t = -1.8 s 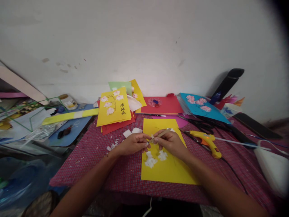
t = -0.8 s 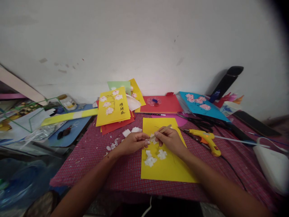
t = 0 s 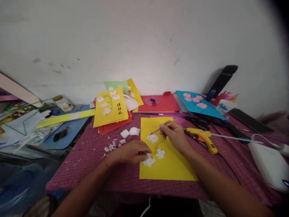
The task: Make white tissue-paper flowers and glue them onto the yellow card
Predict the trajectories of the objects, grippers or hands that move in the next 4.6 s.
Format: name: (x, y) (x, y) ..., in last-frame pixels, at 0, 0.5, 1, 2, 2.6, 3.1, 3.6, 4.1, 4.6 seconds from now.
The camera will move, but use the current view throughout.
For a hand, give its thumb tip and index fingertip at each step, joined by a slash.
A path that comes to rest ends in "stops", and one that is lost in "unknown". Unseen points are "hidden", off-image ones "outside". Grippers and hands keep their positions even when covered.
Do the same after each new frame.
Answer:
thin wooden-handled brush: (161, 128) (160, 129) (161, 129) (155, 133) (154, 134) (156, 131) stops
white tissue-paper piece: hidden hidden (137, 133) (139, 136) (141, 139) (142, 136) (143, 138) (145, 139) (146, 139)
left hand: (147, 157)/(154, 157) (134, 134)/(138, 134) (136, 137)/(140, 133) (139, 133)/(138, 135) (142, 136)/(141, 137) (143, 138)/(142, 135) (145, 138)/(145, 137) (146, 140)/(147, 141) (146, 141)/(147, 143)
right hand: (160, 125)/(163, 131) (160, 125)/(162, 132) (159, 126)/(162, 133) (155, 132)/(154, 135) (153, 132)/(153, 139) (156, 129)/(156, 134) (154, 133)/(153, 137) (154, 136)/(154, 138) (153, 136)/(153, 141)

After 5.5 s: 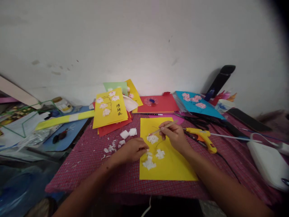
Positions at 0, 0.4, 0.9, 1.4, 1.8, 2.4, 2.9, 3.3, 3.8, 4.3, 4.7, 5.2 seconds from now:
left hand: (147, 151)/(151, 153) (141, 153)/(150, 158) (130, 134)/(134, 132) (131, 133)/(133, 134) (129, 132)/(132, 133) (129, 132)/(132, 133) (128, 132)/(132, 132) (129, 132)/(131, 133) (131, 136)/(131, 137) (132, 134)/(133, 133) (134, 137)/(135, 135) (133, 134)/(133, 137)
right hand: (161, 128)/(161, 129) (160, 134)/(159, 135) (159, 135)/(158, 136) stops

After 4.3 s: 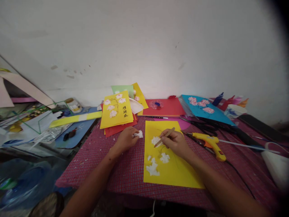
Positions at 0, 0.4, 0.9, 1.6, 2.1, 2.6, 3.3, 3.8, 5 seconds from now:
thin wooden-handled brush: (164, 137) (165, 137) (165, 137) (157, 138) (152, 143) (152, 144) (155, 136) (155, 133) (160, 133)
white tissue-paper piece: hidden hidden hidden hidden hidden (136, 129) (140, 133) (142, 133) (138, 130)
left hand: (138, 136)/(138, 135) (139, 139)/(140, 137) (139, 135)/(138, 139) (138, 136)/(139, 139) (138, 136)/(138, 140) (134, 130)/(136, 131) (139, 130)/(138, 131) (140, 134)/(140, 130) (138, 129)/(137, 134)
right hand: (163, 138)/(162, 140) (162, 138)/(162, 140) (162, 138)/(162, 141) (156, 140)/(151, 137) (151, 145)/(144, 141) (150, 146)/(144, 142) (156, 138)/(153, 136) (159, 135)/(156, 133) (163, 134)/(160, 133)

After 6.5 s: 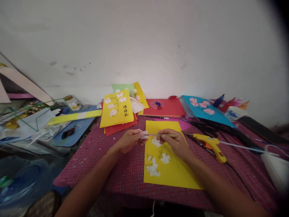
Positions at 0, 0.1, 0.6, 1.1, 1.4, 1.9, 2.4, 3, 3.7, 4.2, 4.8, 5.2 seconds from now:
thin wooden-handled brush: (159, 135) (159, 135) (160, 135) (159, 136) (159, 137) (160, 138) (161, 137) (162, 137) (167, 133) (168, 131) (167, 133) (163, 132)
white tissue-paper piece: (144, 135) (144, 135) (145, 136) (145, 136) (145, 137) (146, 139) (148, 140) (149, 141) (148, 143) (152, 159) (152, 159) hidden
left hand: (146, 134)/(147, 136) (145, 136)/(147, 136) (148, 138)/(148, 139) (146, 137)/(147, 137) (146, 138)/(146, 139) (148, 140)/(147, 140) (149, 141)/(149, 143) (149, 143)/(150, 143) (149, 145)/(150, 148) (144, 142)/(147, 143) (136, 134)/(140, 133) (137, 129)/(138, 128)
right hand: (162, 135)/(159, 135) (162, 135)/(160, 135) (163, 134)/(160, 134) (161, 138)/(158, 138) (161, 138)/(158, 138) (159, 140)/(157, 138) (160, 139)/(159, 141) (159, 137)/(159, 143) (170, 129)/(170, 135) (172, 128)/(172, 134) (169, 128)/(171, 135) (166, 131)/(163, 131)

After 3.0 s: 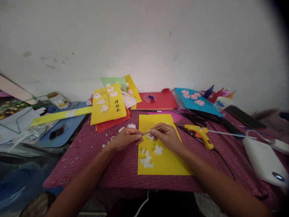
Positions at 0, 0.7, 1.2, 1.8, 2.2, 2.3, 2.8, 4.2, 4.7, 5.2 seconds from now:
thin wooden-handled brush: (154, 130) (158, 126) (160, 124) (158, 125) (155, 125) (153, 126) (151, 125) (153, 126) (154, 127) (153, 129)
white tissue-paper piece: (142, 135) (141, 137) (145, 152) (145, 152) hidden hidden hidden hidden hidden hidden
white tissue-paper piece: hidden hidden hidden hidden (130, 122) (132, 124) (137, 126) (139, 130) (140, 132) (142, 132)
left hand: (142, 137)/(143, 137) (142, 139)/(143, 141) (137, 136)/(140, 137) (129, 129)/(133, 128) (130, 124)/(131, 123) (133, 124)/(133, 124) (136, 127)/(136, 125) (140, 130)/(139, 129) (141, 131)/(141, 132) (142, 134)/(141, 135)
right hand: (151, 131)/(151, 136) (161, 121)/(162, 128) (163, 120)/(163, 126) (161, 121)/(163, 128) (157, 124)/(155, 124) (156, 125)/(154, 125) (155, 126)/(152, 124) (154, 125)/(153, 127) (154, 127)/(154, 129) (154, 128)/(153, 133)

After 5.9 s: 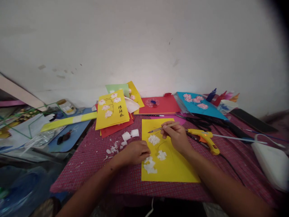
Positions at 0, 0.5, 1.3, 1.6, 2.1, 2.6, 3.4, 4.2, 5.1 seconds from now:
thin wooden-handled brush: (162, 128) (161, 129) (161, 129) (160, 129) (156, 131) (156, 132) (156, 132) (153, 135) (154, 135)
white tissue-paper piece: hidden hidden hidden (133, 128) (137, 133) (136, 133) (134, 130) (141, 142) (142, 139)
left hand: (150, 156)/(152, 159) (137, 138)/(140, 135) (135, 133)/(135, 136) (132, 129)/(132, 131) (134, 131)/(134, 132) (133, 132)/(134, 135) (131, 130)/(131, 132) (143, 139)/(140, 139) (144, 140)/(142, 138)
right hand: (163, 126)/(164, 129) (162, 127)/(162, 131) (162, 127)/(162, 131) (161, 128)/(160, 130) (158, 131)/(157, 132) (157, 132)/(156, 132) (157, 132)/(157, 132) (155, 134)/(155, 139) (155, 134)/(155, 139)

